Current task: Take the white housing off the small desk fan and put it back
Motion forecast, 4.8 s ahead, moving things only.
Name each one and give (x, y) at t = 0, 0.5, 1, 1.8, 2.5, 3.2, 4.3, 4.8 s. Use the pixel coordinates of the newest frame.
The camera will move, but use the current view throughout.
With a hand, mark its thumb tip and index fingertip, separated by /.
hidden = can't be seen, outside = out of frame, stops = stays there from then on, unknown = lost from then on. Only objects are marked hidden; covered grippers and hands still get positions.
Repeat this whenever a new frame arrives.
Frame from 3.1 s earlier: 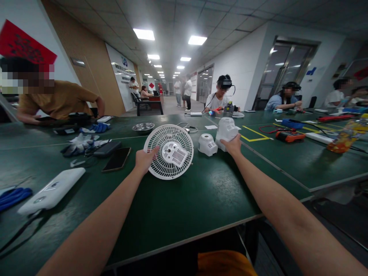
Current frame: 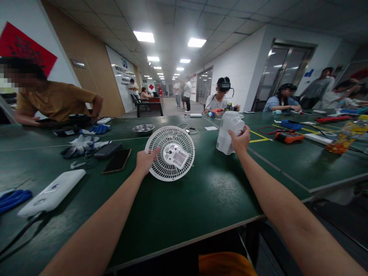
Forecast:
white desk fan with round grille: (170, 153) (170, 153) (170, 153) (169, 153) (170, 148) (169, 165) stops
white vented motor housing: hidden (235, 119) (201, 133) (195, 145) (193, 143) (193, 143) (195, 142) (181, 139)
left hand: (159, 149)/(158, 150) (160, 149)/(158, 151) (159, 150)/(157, 151) (159, 150)/(158, 152) (143, 142)/(157, 151) (158, 152)/(162, 154) stops
right hand: (230, 131)/(243, 125) (231, 130)/(244, 124) (205, 141)/(213, 132) (194, 149)/(198, 144) (187, 148)/(184, 149) (183, 165)/(187, 154) (203, 140)/(206, 139) (191, 144)/(194, 136)

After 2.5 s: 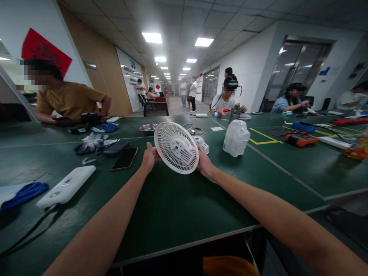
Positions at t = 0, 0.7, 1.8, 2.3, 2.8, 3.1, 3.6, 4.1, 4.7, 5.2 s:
white desk fan with round grille: (176, 148) (175, 165) (176, 167) (176, 167) (176, 169) (176, 170) (176, 170) (177, 172) stops
white vented motor housing: (201, 144) (201, 144) (201, 142) (188, 139) (181, 148) (182, 147) (183, 149) stops
left hand: (150, 142)/(163, 151) (164, 151)/(168, 153) (165, 151)/(166, 153) (165, 150)/(165, 153) (164, 144)/(169, 146) (177, 156)/(176, 147) (179, 162)/(178, 150) (180, 162)/(177, 150) (180, 161)/(180, 150) (181, 163)/(179, 154)
right hand: (193, 148)/(190, 150) (189, 165)/(193, 155) (209, 141)/(212, 140) (197, 144)/(200, 137) (190, 154)/(194, 139) (190, 155)/(193, 140) (191, 158)/(192, 142) (191, 160)/(191, 142) (190, 161)/(190, 139) (190, 164)/(190, 139)

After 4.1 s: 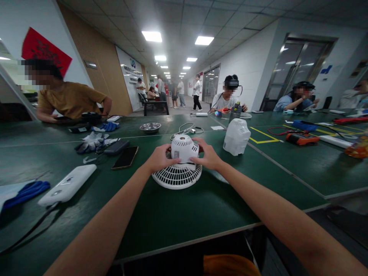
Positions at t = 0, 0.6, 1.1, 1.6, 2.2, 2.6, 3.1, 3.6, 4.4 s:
white desk fan with round grille: (177, 171) (178, 172) (178, 172) (178, 172) (181, 169) (183, 170) (184, 170) (183, 170) (181, 159)
white vented motor housing: (184, 149) (184, 150) (185, 150) (185, 151) (186, 150) (185, 150) (185, 151) (185, 151) (190, 143)
left hand: (180, 161)/(178, 149) (180, 160)/(180, 149) (181, 161)/(180, 152) (180, 162)/(179, 150) (176, 154)/(177, 139) (182, 166)/(179, 136) (183, 165)/(180, 137) (183, 166)/(180, 138) (163, 141)/(167, 146)
right hand: (191, 159)/(191, 140) (191, 159)/(191, 137) (190, 162)/(190, 138) (190, 162)/(190, 138) (191, 161)/(190, 137) (195, 163)/(189, 139) (194, 164)/(189, 141) (190, 164)/(189, 139) (192, 156)/(199, 136)

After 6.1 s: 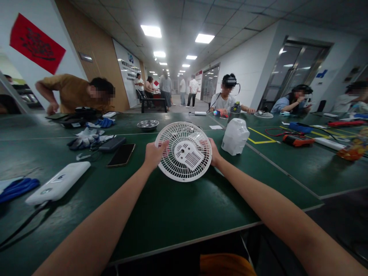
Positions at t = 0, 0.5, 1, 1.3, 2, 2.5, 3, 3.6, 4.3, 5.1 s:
stack of white housings: (236, 136) (236, 136) (234, 136) (233, 135) (216, 126) (221, 128) (238, 130) (238, 131) (237, 135) (237, 135)
white vented motor housing: (199, 145) (208, 141) (212, 144) (212, 144) (212, 144) hidden hidden hidden hidden hidden
white vented motor housing: hidden hidden hidden hidden hidden hidden hidden (242, 120) (203, 135) (199, 143)
right hand: (202, 141)/(202, 137) (207, 146)/(210, 136) (233, 133)/(243, 121) (227, 140)/(242, 130) (211, 134)/(228, 125) (217, 134)/(234, 124) (233, 135)/(252, 127) (237, 130)/(251, 124) (205, 143)/(212, 133) (199, 153)/(207, 143)

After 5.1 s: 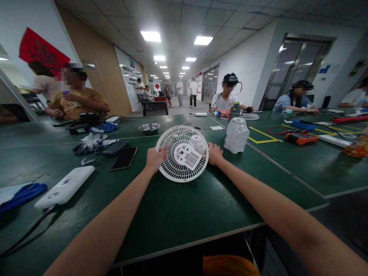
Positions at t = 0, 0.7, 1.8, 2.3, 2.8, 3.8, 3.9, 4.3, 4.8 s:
white desk fan with round grille: (182, 153) (180, 152) (178, 167) (179, 167) (179, 167) (179, 171) stops
white vented motor housing: (200, 145) (197, 142) (197, 142) (198, 144) (203, 141) (185, 147) stops
left hand: (168, 146)/(168, 149) (164, 143)/(166, 148) (168, 152)/(172, 153) (168, 152)/(171, 153) (168, 152)/(170, 154) (179, 153)/(179, 145) (181, 156)/(180, 146) (181, 158)/(179, 150) (182, 159)/(180, 152)
right hand: (200, 154)/(207, 144) (194, 146)/(187, 152) (190, 165)/(193, 147) (201, 152)/(203, 139) (211, 140)/(208, 141) (192, 158)/(193, 138) (192, 158)/(192, 138) stops

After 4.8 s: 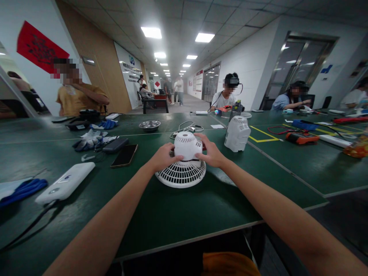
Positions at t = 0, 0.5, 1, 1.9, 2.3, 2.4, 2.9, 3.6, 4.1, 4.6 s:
white desk fan with round grille: (181, 170) (180, 171) (180, 171) (180, 171) (181, 171) (181, 171) (183, 169) (184, 169) (186, 166) (185, 160)
left hand: (183, 157)/(181, 149) (182, 160)/(181, 149) (182, 161)/(182, 151) (182, 161)/(181, 148) (182, 163)/(182, 148) (181, 162)/(181, 148) (178, 161)/(178, 133) (182, 164)/(182, 138) (186, 159)/(181, 135) (168, 145)/(167, 145)
right hand: (196, 155)/(194, 135) (192, 159)/(192, 138) (192, 158)/(191, 143) (192, 161)/(192, 143) (192, 161)/(191, 141) (192, 161)/(191, 138) (193, 163)/(189, 138) (194, 163)/(188, 141) (190, 158)/(194, 133) (195, 158)/(199, 136)

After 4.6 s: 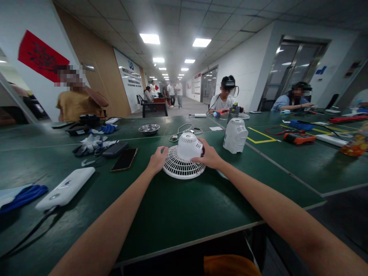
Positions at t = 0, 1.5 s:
white desk fan with round grille: (183, 163) (179, 155)
right hand: (193, 160)/(197, 138) (196, 148)/(195, 143)

